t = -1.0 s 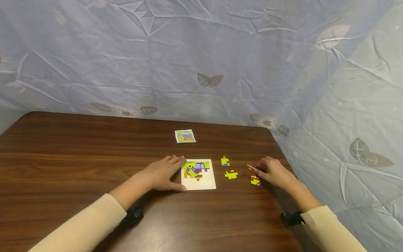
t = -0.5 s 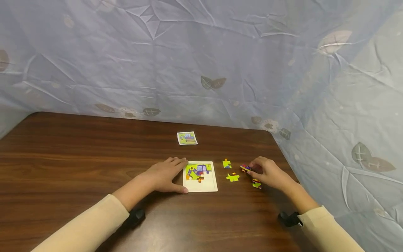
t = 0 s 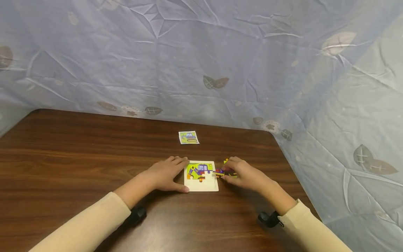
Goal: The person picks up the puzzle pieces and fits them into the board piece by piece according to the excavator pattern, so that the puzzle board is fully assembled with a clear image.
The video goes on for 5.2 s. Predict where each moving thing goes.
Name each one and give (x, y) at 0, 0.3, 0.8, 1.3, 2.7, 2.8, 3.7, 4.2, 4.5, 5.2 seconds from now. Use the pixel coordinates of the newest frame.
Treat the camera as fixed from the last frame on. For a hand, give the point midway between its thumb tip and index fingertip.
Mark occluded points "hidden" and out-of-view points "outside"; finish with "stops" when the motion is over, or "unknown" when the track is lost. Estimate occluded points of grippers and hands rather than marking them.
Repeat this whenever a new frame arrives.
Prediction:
purple and red puzzle piece: (219, 173) (210, 174) stops
right hand: (223, 175) (213, 177) (212, 177) (213, 178) (231, 168) (234, 168) (234, 166) (229, 166) stops

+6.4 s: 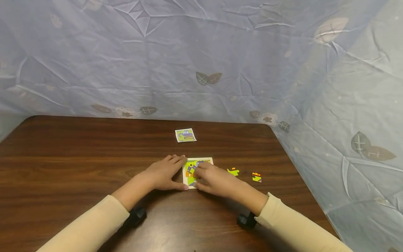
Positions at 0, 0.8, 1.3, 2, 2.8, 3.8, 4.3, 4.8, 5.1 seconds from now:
right hand: (194, 182) (192, 183) (192, 184) (192, 184) (192, 183) (235, 173) stops

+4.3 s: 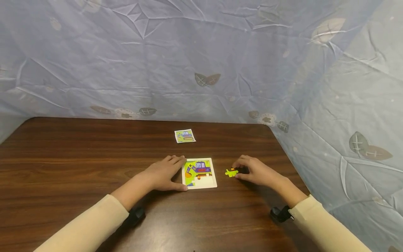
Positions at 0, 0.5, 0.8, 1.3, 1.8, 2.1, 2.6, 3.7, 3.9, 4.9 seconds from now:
green puzzle piece with side tabs: (232, 173) (232, 174) (232, 174) (223, 175) (206, 182) (201, 181) stops
right hand: (233, 173) (234, 174) (234, 174) (224, 175) (209, 182) (204, 182) (202, 184) stops

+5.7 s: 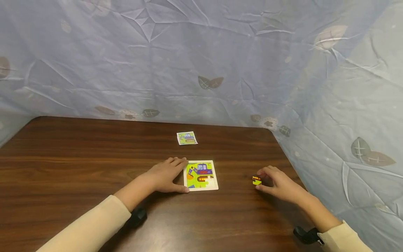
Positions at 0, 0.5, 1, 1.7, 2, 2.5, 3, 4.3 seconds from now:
green puzzle piece with orange track: (257, 181) (257, 181) (257, 181) (229, 181) (215, 182) (210, 182) (209, 182) (206, 178)
right hand: (255, 181) (258, 183) (258, 183) (231, 183) (219, 183) (213, 185) (210, 184) (208, 172)

